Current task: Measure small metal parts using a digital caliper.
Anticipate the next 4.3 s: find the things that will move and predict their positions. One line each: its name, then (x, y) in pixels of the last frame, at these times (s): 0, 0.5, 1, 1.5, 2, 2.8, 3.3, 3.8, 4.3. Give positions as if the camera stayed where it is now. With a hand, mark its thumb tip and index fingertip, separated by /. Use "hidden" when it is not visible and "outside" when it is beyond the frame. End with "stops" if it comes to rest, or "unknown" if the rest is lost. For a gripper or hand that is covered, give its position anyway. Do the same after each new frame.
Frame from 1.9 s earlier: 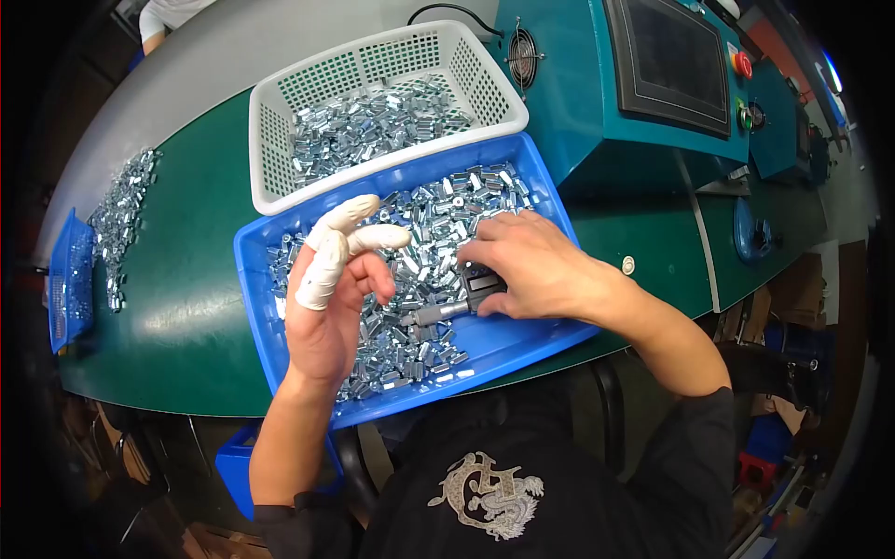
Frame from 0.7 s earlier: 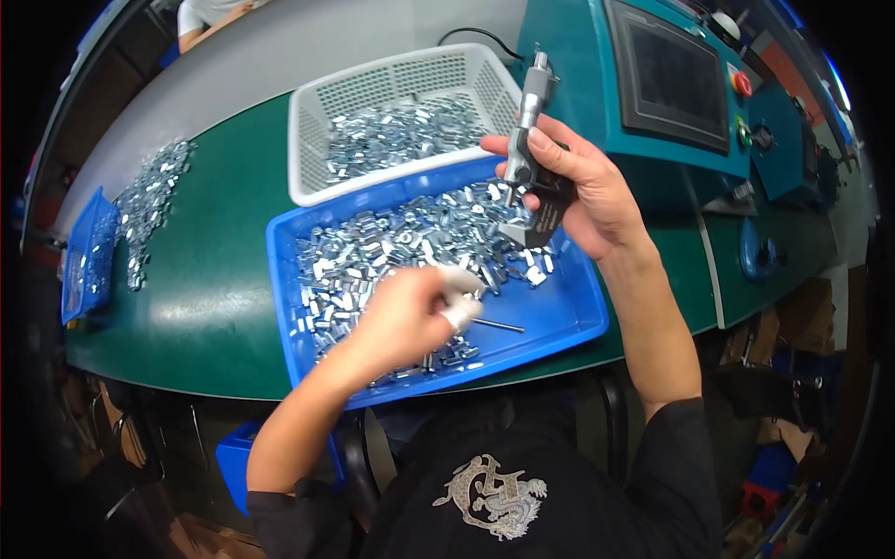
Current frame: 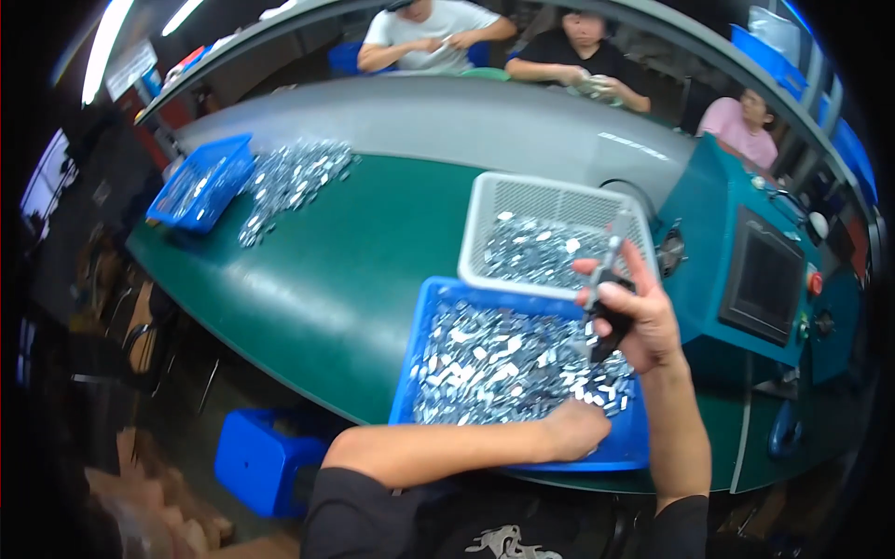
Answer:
digital micrometer: (610, 296) (594, 322) (601, 320) (624, 315) (610, 324) stops
left hand: (591, 444)/(584, 435) (548, 402)/(527, 389) (549, 387)/(529, 377) (560, 339)/(562, 322) (558, 347)/(565, 319) (557, 346)/(570, 324) (558, 355)/(569, 336) (565, 349)/(573, 340) (566, 352)/(572, 339)
right hand: (605, 286)/(610, 230) (596, 300)/(593, 254) (616, 282)/(597, 270) (668, 274)/(623, 260) (654, 281)/(606, 271) (663, 279)/(608, 267) (660, 281)/(606, 269) (648, 284)/(605, 271) (640, 284)/(613, 285)

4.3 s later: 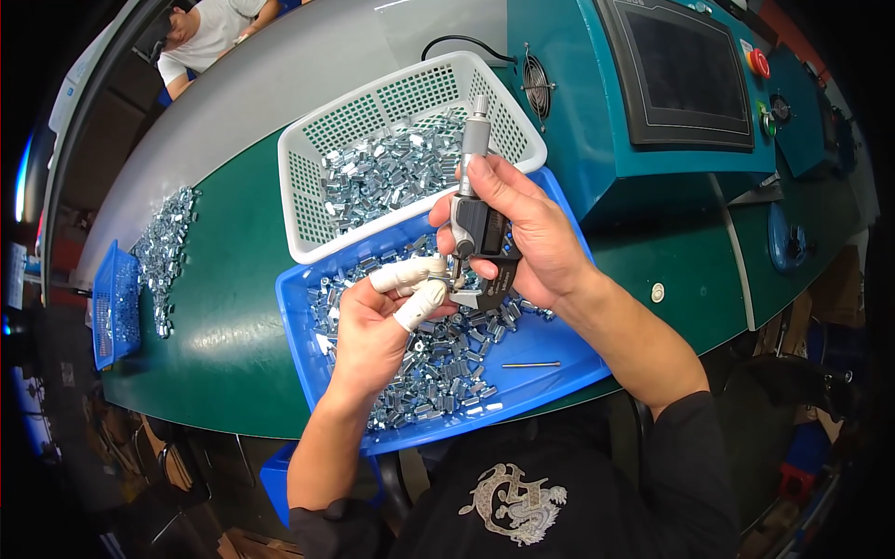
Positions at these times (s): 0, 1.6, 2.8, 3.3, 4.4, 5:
small silver metal part: (443, 275) (331, 224) hidden hidden hidden hidden
left hand: (436, 288)/(442, 264) (350, 227)/(333, 204) (438, 283)/(443, 258) (435, 291)/(442, 270) stops
right hand: (486, 154)/(453, 173) (485, 154)/(436, 175) (504, 147)/(439, 178) (504, 152)/(440, 168) (493, 155)/(445, 180) (490, 157)/(453, 180)

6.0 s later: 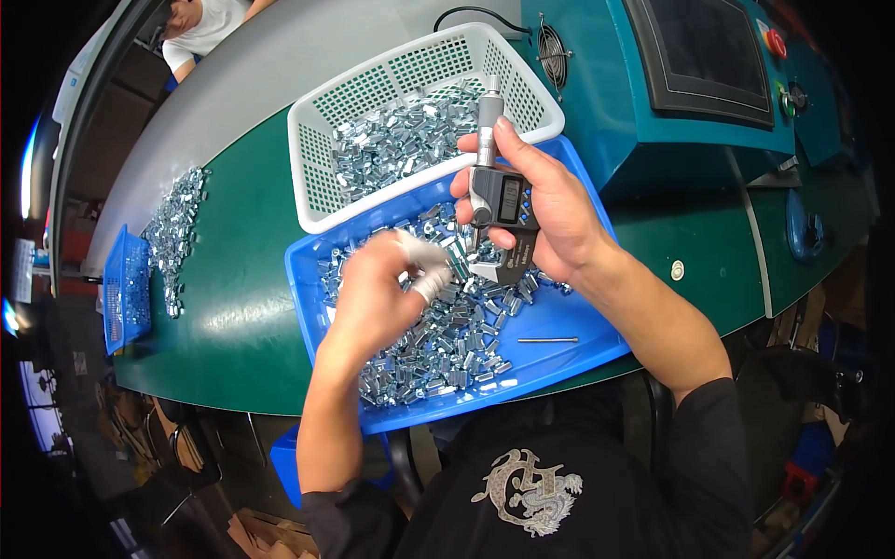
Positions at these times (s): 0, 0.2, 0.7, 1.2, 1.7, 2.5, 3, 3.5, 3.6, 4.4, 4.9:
small silver metal part: hidden hidden (455, 245) (460, 248) (459, 249) (385, 182) hidden hidden hidden hidden hidden
small silver metal part: hidden hidden hidden hidden hidden hidden hidden (463, 249) (463, 248) (462, 255) (399, 214)
left hand: (435, 269)/(436, 253) (441, 301)/(445, 282) (450, 253)/(453, 234) (453, 258)/(453, 231) (451, 257)/(456, 236) (392, 203)/(381, 186) (439, 305)/(442, 285) (454, 257)/(457, 233) (454, 256)/(456, 235) (453, 262)/(456, 243) (397, 221)/(400, 209)
right hand: (510, 119)/(462, 146) (509, 120)/(459, 146) (511, 121)/(459, 144) (519, 118)/(461, 137) (518, 120)/(472, 138) (515, 120)/(460, 145) (515, 121)/(461, 148) (526, 115)/(465, 141) (527, 115)/(464, 139) (519, 119)/(474, 148) (513, 122)/(471, 153)

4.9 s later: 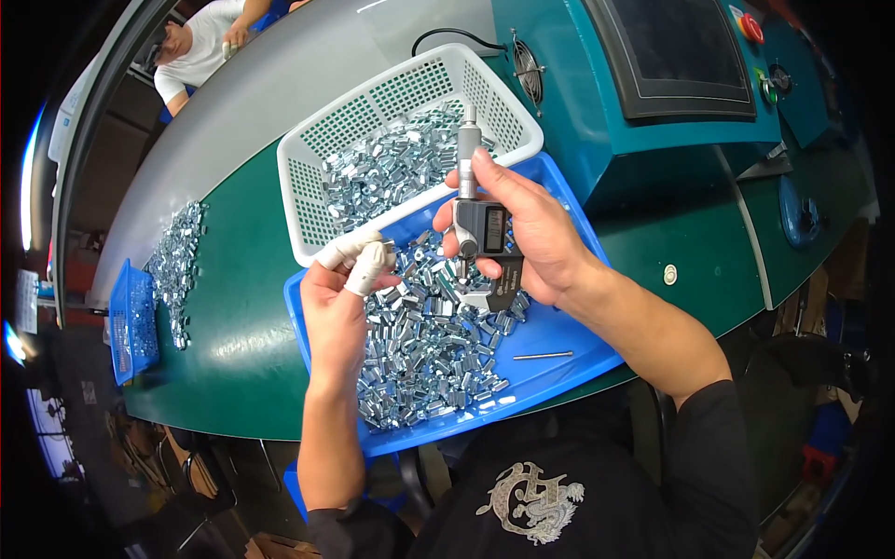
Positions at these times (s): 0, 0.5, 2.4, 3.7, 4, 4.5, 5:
small silver metal part: (386, 246) (446, 280) hidden hidden hidden hidden hidden
left hand: (385, 254)/(387, 241) (436, 289)/(441, 269) unknown
right hand: (486, 149)/(450, 182) (499, 146)/(444, 162) (493, 148)/(450, 175) (500, 145)/(453, 174) (496, 147)/(446, 178) (502, 147)/(442, 167) (490, 152)/(451, 177)

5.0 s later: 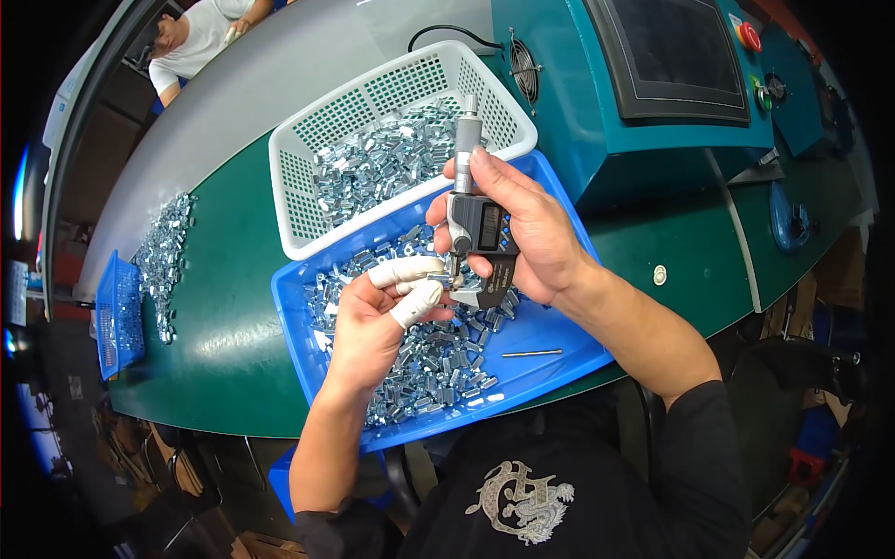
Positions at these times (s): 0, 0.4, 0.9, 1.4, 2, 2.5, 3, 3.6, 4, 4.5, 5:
small silver metal part: (442, 278) (440, 278) (419, 263) hidden hidden hidden hidden hidden hidden hidden hidden
small silver metal part: hidden hidden hidden hidden hidden (433, 270) (438, 274) (445, 279) (446, 281) (447, 280) (401, 249)
left hand: (434, 289)/(440, 265) (432, 288)/(438, 267) (409, 266)/(414, 248) (427, 291)/(423, 265) (446, 293)/(427, 288) (421, 270)/(420, 238) (429, 278)/(427, 264) (435, 289)/(439, 266) (440, 290)/(443, 269) (438, 286)/(443, 267) (394, 258)/(391, 240)

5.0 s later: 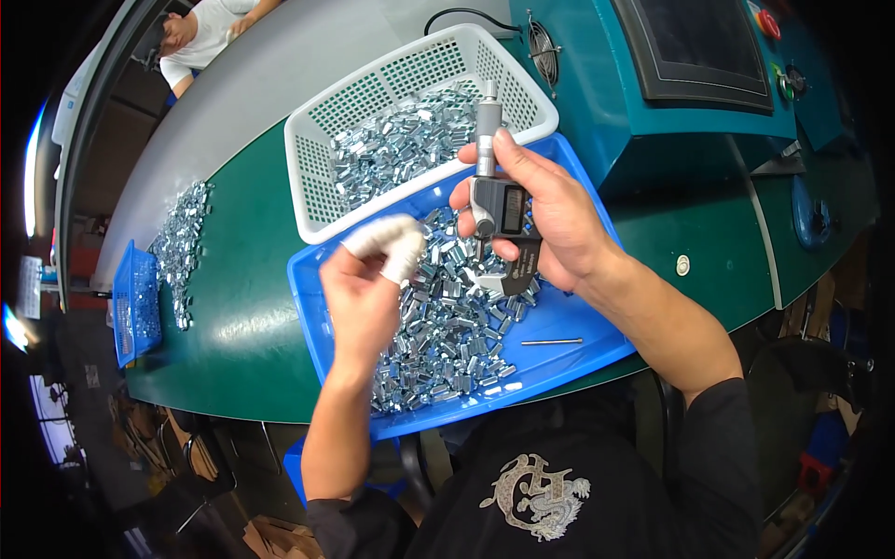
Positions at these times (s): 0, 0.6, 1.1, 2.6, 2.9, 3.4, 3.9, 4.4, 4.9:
digital micrometer: (501, 208) (506, 210) (506, 208) (471, 189) (469, 189) (468, 190) stops
left hand: (412, 242)/(409, 223) (428, 280)/(409, 266) (436, 278)/(416, 261) (430, 253)/(434, 231) (433, 257)/(438, 232) stops
right hand: (510, 129)/(462, 157) (508, 135)/(467, 161) (499, 140)/(470, 160) (477, 112)/(424, 131) (477, 113)/(424, 134) (471, 112)/(435, 140) (469, 115)/(428, 143) (470, 113)/(434, 146) (463, 118)/(432, 146)

